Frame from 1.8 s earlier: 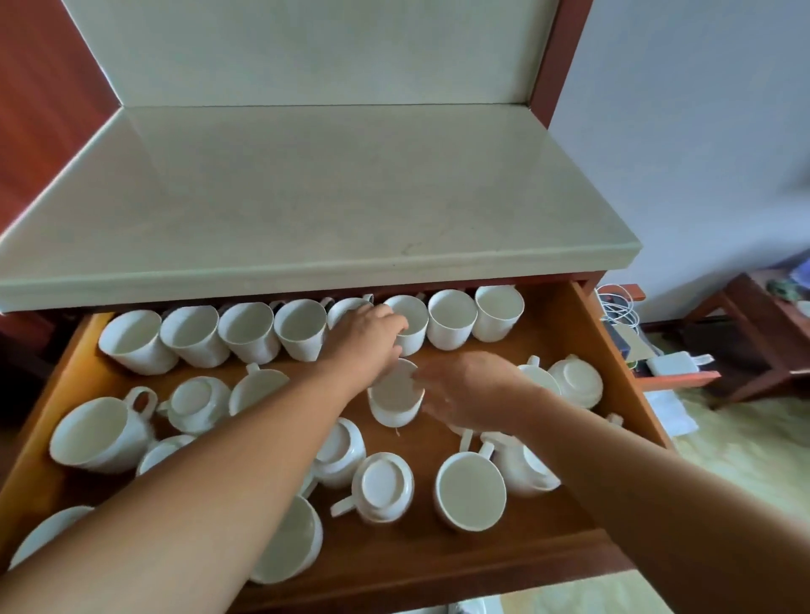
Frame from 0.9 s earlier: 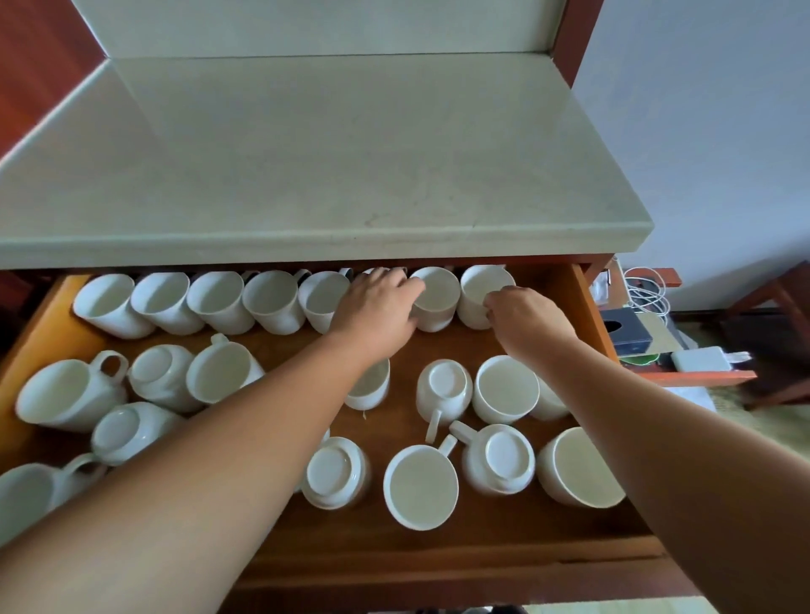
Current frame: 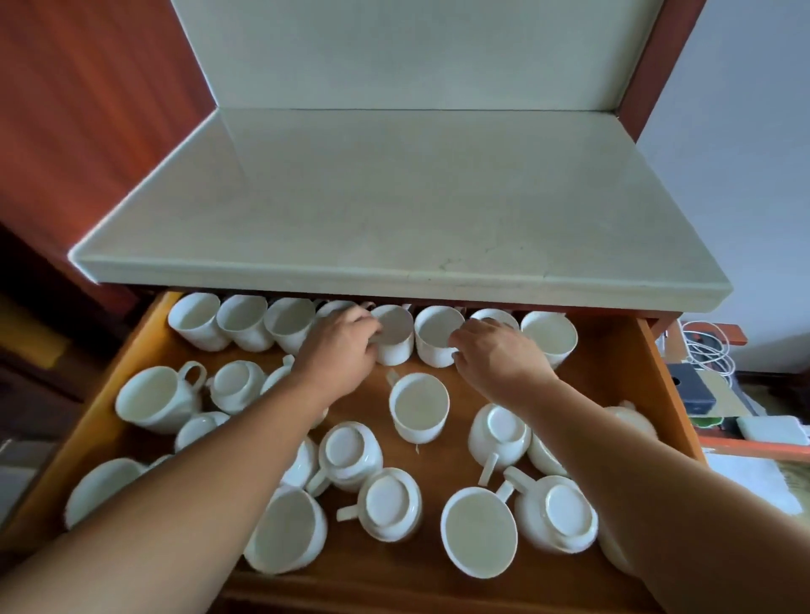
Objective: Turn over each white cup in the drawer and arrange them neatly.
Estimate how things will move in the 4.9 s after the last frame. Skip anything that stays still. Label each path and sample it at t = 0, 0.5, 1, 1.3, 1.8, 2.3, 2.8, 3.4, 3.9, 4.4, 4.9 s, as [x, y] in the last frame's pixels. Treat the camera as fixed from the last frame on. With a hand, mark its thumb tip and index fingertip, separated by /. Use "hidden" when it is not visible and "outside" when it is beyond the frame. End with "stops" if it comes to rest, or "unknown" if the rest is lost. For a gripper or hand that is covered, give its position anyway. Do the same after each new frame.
white cup: [158, 398] [158, 398] [158, 398] [145, 400] [141, 384] [132, 369] [100, 369] outside outside outside [43, 363]
white cup: [237, 386] [237, 386] [237, 386] [237, 386] [226, 391] [226, 391] [221, 388] [192, 339] [229, 357] [209, 372] [201, 373]
left hand: [367, 345]/[374, 334] [283, 357]/[290, 345] [137, 389]/[152, 374] [134, 421]/[162, 368] [146, 394]/[182, 341] [150, 376]/[187, 330] [162, 378]/[175, 330] [170, 356]/[175, 311] [224, 383]/[225, 355] [184, 393]/[199, 334] [162, 376]/[184, 330]
right hand: [461, 347]/[459, 348] [387, 333]/[400, 348] [222, 362]/[230, 361] [196, 400]/[204, 361] [204, 400]/[216, 361] [202, 401]/[217, 353] [204, 394]/[216, 347] [212, 332]/[217, 322] [210, 377]/[228, 340] [202, 393]/[234, 346] [198, 392]/[217, 338]

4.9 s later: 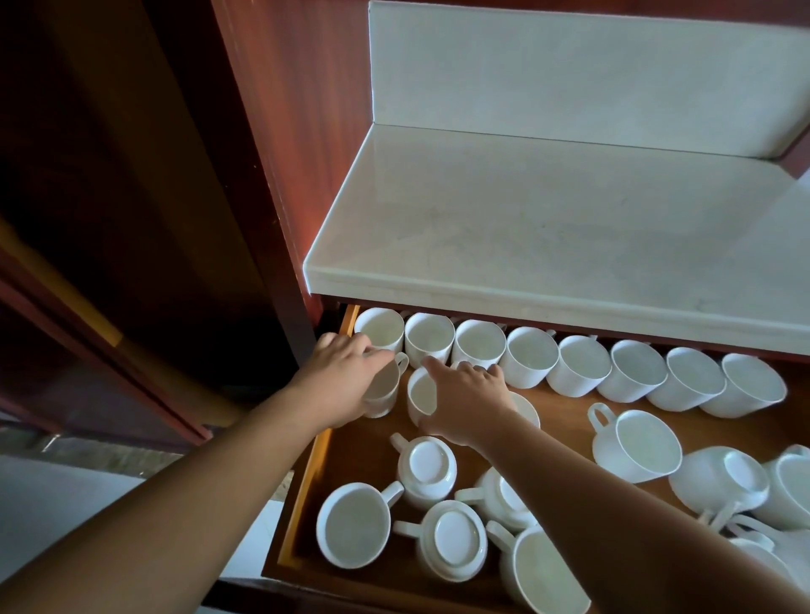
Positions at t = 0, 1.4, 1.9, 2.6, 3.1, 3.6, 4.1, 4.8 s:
white cup: [427, 468] [429, 470] [438, 461] [473, 387] [500, 421] [502, 414] [491, 411] [495, 410]
white cup: [521, 413] [500, 426] [528, 427] [563, 452] [563, 452] [545, 427] stops
left hand: [376, 394]/[396, 348] [452, 448]/[443, 433] [464, 488]/[441, 446] [485, 380]/[469, 360] [558, 427]/[532, 350] [515, 447]/[516, 378] [504, 443]/[497, 387] [511, 433]/[504, 385]
right hand: [418, 414]/[425, 358] [491, 441]/[504, 388] [512, 437]/[513, 381] [494, 370]/[472, 384] [510, 384]/[504, 362] [547, 449]/[528, 379] [541, 453]/[531, 392] [547, 450]/[543, 391]

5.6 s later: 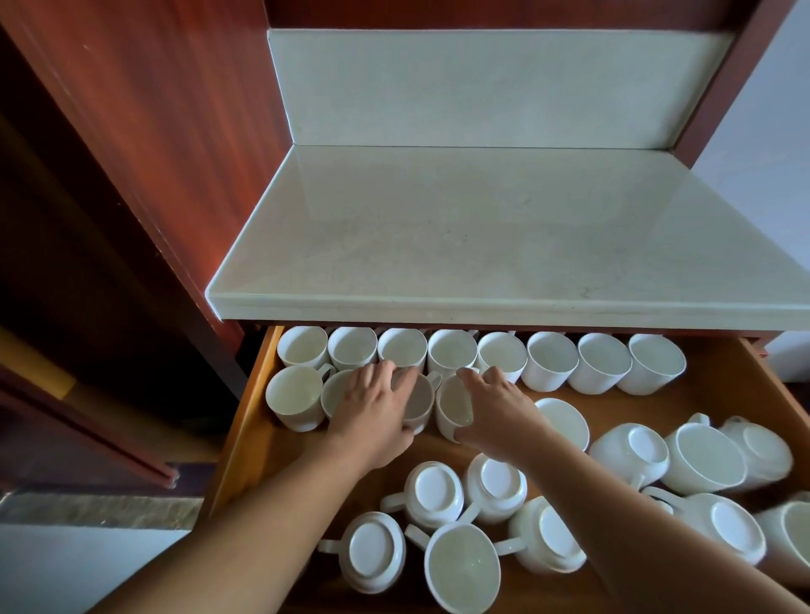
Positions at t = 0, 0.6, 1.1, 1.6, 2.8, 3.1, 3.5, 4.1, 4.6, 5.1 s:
white cup: [454, 406] [455, 404] [454, 404] [462, 406] [473, 409] stops
white cup: [562, 425] [562, 425] [562, 425] [562, 425] [546, 438] [584, 444] [619, 437] [557, 427] [531, 423] [531, 428]
left hand: [411, 423]/[413, 367] [418, 424]/[411, 363] [415, 420]/[417, 372] [441, 412]/[466, 364] [458, 422]/[464, 412] [537, 466]/[521, 446] [608, 453]/[568, 389] [471, 418]/[467, 409] [458, 423]/[462, 428] [445, 420]/[458, 426]
right hand: [457, 429]/[459, 372] [457, 429]/[461, 373] [445, 408]/[467, 356] [455, 427]/[466, 375] [534, 455]/[538, 388] [562, 446]/[560, 397] [567, 421]/[572, 384] [528, 432]/[537, 382] [503, 428]/[516, 377] [511, 445]/[519, 387]

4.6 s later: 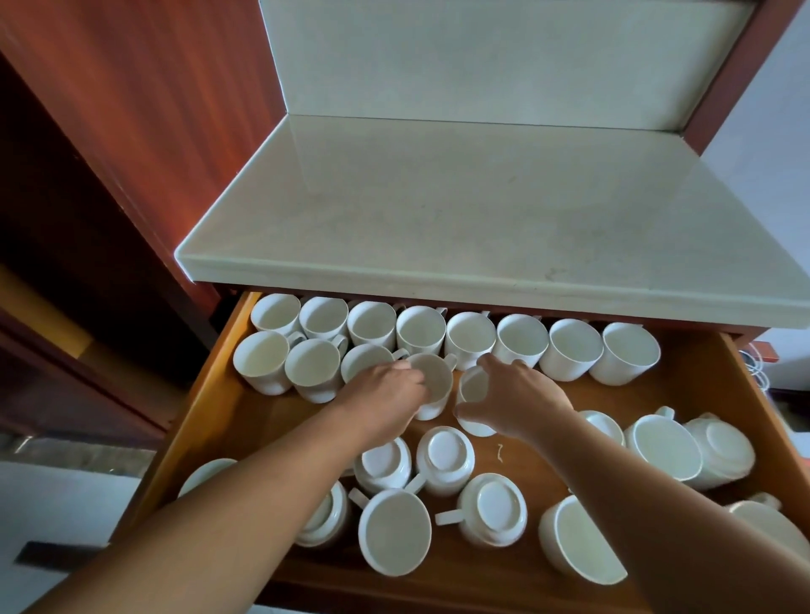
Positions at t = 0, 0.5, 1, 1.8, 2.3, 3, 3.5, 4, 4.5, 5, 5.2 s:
white cup: [445, 460] [445, 460] [445, 460] [437, 462] [453, 442] [533, 358] [532, 388] [531, 413] [530, 413] [549, 417] [549, 417]
white cup: [382, 463] [382, 463] [382, 463] [382, 463] [382, 463] [382, 463] [382, 463] [382, 463] [395, 461] [457, 374] [520, 339]
left hand: [413, 396]/[417, 402] [398, 393]/[413, 399] [398, 395]/[417, 398] [410, 463]/[414, 447] [419, 478]/[418, 440] [556, 393]/[512, 339] [554, 386]/[547, 373] [422, 454]/[398, 434] [408, 486]/[389, 457] [469, 367]/[454, 356] [541, 349]/[514, 308]
right hand: [456, 405]/[479, 357] [462, 422]/[480, 367] [450, 415]/[486, 365] [439, 481]/[419, 430] [456, 459]/[439, 395] [567, 337]/[563, 340] [546, 396]/[546, 331] [527, 433]/[538, 370] [521, 424]/[540, 382] [559, 329]/[559, 331] [573, 314]/[548, 348]

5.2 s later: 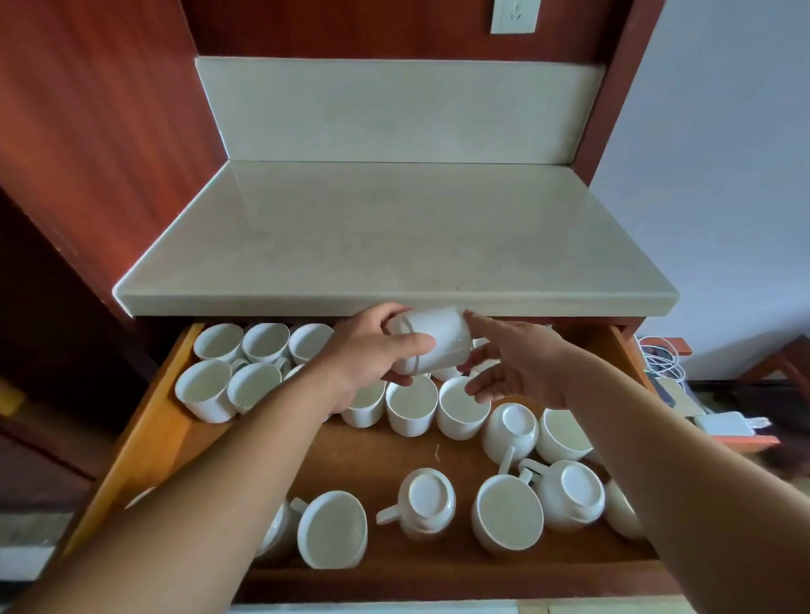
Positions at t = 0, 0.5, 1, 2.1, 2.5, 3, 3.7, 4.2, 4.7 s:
white cup: [429, 339] [518, 361] [540, 377] [585, 365] [582, 352] [525, 387] [506, 405] [509, 405] [513, 406]
white cup: [510, 433] [510, 433] [510, 433] [533, 429] [547, 399] [452, 351] [458, 402] [535, 395] [562, 367]
left hand: [437, 342]/[420, 313] [443, 408]/[445, 362] [398, 406]/[411, 413] [518, 437]/[514, 407] [537, 412]/[523, 370] [439, 360]/[435, 353] [457, 451]/[453, 379] [529, 438]/[529, 365] [485, 440]/[468, 376]
right hand: [467, 313]/[456, 346] [511, 345]/[512, 335] [530, 379]/[547, 348] [571, 369]/[591, 333] [572, 353]/[590, 320] [525, 398]/[530, 358] [489, 416]/[513, 367] [517, 360]/[502, 363] [544, 354]/[559, 347]

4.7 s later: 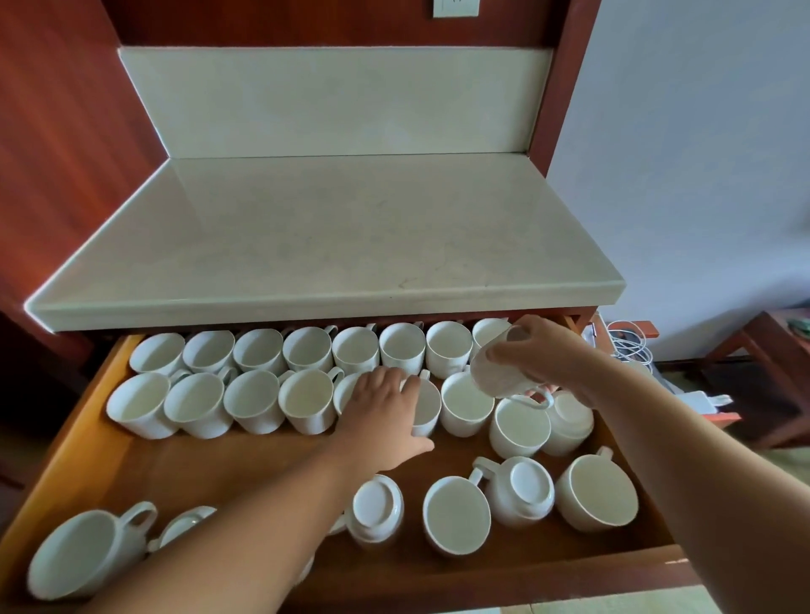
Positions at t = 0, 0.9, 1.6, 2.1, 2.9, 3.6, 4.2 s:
white cup: [502, 365] [450, 361] [300, 452] [317, 449] stops
white cup: [520, 427] [520, 427] [520, 427] [520, 427] [520, 427] [513, 426] [513, 403]
left hand: [435, 441]/[418, 376] [371, 400]/[365, 365] [274, 423]/[285, 418] [352, 398]/[356, 372] [362, 414]/[380, 358] [477, 423]/[490, 375] [488, 410]/[491, 372]
right hand: [486, 352]/[503, 342] [444, 384]/[442, 320] [288, 479]/[300, 426] [332, 461]/[339, 414] [450, 421]/[469, 371] [505, 453]/[503, 390] [503, 418]/[504, 370]

